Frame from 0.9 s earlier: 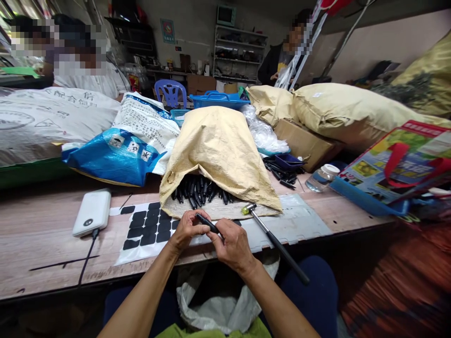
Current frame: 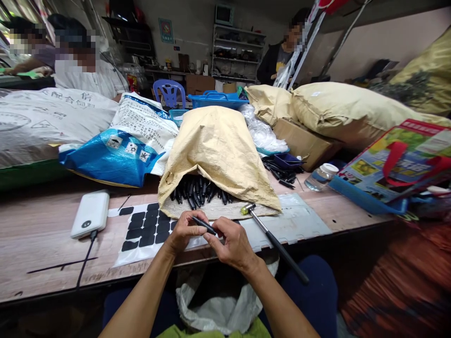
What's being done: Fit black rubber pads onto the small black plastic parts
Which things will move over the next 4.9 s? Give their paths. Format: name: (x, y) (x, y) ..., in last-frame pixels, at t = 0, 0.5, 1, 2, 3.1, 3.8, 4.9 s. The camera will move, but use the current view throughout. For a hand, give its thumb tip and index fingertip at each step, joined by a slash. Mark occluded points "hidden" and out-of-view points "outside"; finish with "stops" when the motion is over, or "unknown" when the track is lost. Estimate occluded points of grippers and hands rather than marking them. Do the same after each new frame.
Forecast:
small mallet with black handle: (275, 242) (275, 242) (275, 242) (275, 242) (270, 242) (247, 245) (265, 240)
small black plastic part: hidden hidden hidden hidden (219, 224) (216, 224) (204, 209)
left hand: (204, 230)/(206, 226) (204, 223)/(204, 220) (206, 226)/(208, 221) (192, 200)/(188, 209) (218, 227)/(218, 223) (218, 226)/(220, 223) (207, 210)/(206, 208)
right hand: (207, 234)/(212, 235) (208, 227)/(210, 230) (210, 233)/(212, 228) (236, 283)/(237, 284) (262, 236)/(265, 232) (244, 246)/(236, 226) (254, 230)/(250, 216)

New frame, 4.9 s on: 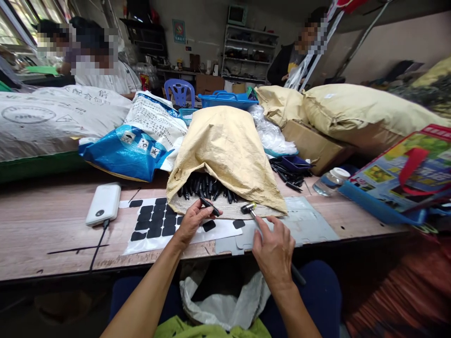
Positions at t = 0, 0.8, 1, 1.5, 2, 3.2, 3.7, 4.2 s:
small black plastic part: (210, 206) (214, 218) (213, 221) (211, 220) (212, 219) (215, 221) (217, 223) (222, 225)
left hand: (213, 206)/(212, 205) (214, 217)/(212, 212) (213, 222)/(211, 216) (213, 224)/(211, 217) (214, 222)/(211, 216) (216, 220)/(212, 220) (218, 218)/(213, 224) (221, 218)/(214, 228)
right hand: (259, 230)/(255, 215) (214, 225)/(218, 228) (212, 228)/(221, 232) (214, 229)/(217, 233) (214, 230)/(221, 233) (216, 225)/(222, 233) (216, 232)/(222, 231) (221, 228)/(226, 231)

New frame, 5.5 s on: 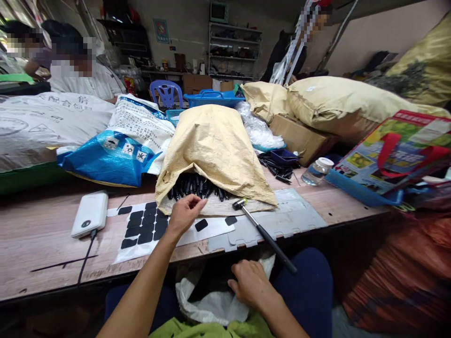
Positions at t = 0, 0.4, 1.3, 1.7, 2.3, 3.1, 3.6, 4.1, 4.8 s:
small mallet with black handle: (266, 236) (266, 236) (255, 246) (249, 244) (239, 251) (273, 240) stops
left hand: (205, 200)/(201, 207) (195, 200)/(190, 202) (218, 227)/(216, 223) (218, 227)/(217, 223) (217, 226)/(216, 223) (218, 227)/(218, 222) (217, 227)/(220, 224) stops
right hand: (231, 281)/(235, 278) (237, 255)/(236, 257) (253, 243)/(249, 228) (248, 243)/(240, 225) (239, 245)/(230, 229) (234, 229)/(233, 218) (225, 228)/(227, 235) (223, 232)/(224, 231) (223, 235)/(224, 232)

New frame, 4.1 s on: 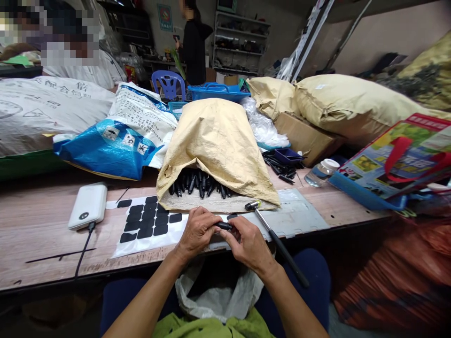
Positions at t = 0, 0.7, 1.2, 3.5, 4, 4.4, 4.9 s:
small mallet with black handle: (277, 241) (277, 241) (277, 241) (277, 241) (273, 237) (249, 243) (243, 243)
left hand: (219, 225)/(223, 223) (219, 226)/(223, 224) (218, 227)/(219, 225) (204, 193)/(199, 193) (212, 221)/(214, 216) (215, 223)/(216, 219) (215, 223)/(216, 218)
right hand: (225, 230)/(227, 229) (226, 233)/(226, 229) (225, 230)/(225, 231) (285, 304)/(270, 288) (267, 232)/(267, 226) (248, 240)/(243, 222) (242, 244)/(232, 225)

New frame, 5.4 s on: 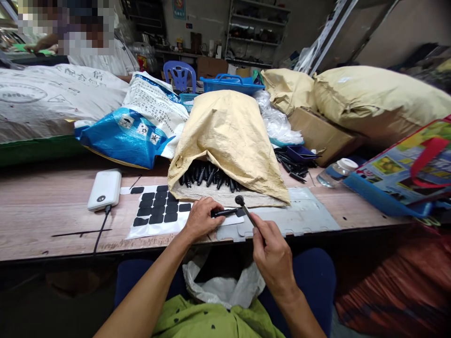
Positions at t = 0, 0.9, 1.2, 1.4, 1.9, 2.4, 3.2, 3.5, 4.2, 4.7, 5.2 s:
small mallet with black handle: (259, 233) (279, 231) stops
left hand: (222, 216)/(223, 212) (228, 217)/(225, 212) (228, 219)/(225, 215) (225, 213)/(224, 216) (223, 217)/(222, 220) (227, 212)/(224, 215) (228, 210)/(223, 216) (227, 210)/(221, 218) (230, 210)/(222, 217) (229, 213)/(228, 216) (228, 216)/(228, 215)
right hand: (258, 229)/(251, 213) (229, 225)/(231, 228) (227, 226)/(230, 229) (226, 227)/(232, 232) (221, 228)/(231, 239) (219, 224)/(232, 233) (223, 225)/(232, 232) (224, 222)/(232, 231) (230, 220)/(234, 231) (228, 226)/(231, 225) (227, 226)/(230, 224)

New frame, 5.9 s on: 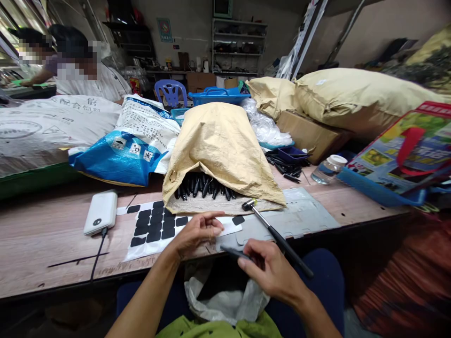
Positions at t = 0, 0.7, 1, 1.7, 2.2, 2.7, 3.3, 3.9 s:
small mallet with black handle: (278, 237) (278, 237) (275, 235) (253, 241) (248, 242) (257, 237) (270, 236) (272, 239)
small black plastic part: hidden (199, 192) (218, 208) (223, 222) (222, 221) (224, 220) (207, 206) (216, 218)
left hand: (221, 227)/(223, 213) (197, 196)/(195, 194) (213, 212)/(214, 208) (223, 224)/(223, 221) (224, 224)/(222, 220) (223, 221)/(222, 220) (209, 203)/(212, 202) (217, 220)/(219, 214)
right hand: (240, 261)/(248, 267) (240, 275)/(242, 273) (265, 228)/(267, 222) (253, 237)/(248, 223) (244, 239)/(236, 223) (255, 230)/(248, 219) (264, 228)/(258, 216) (220, 230)/(220, 227)

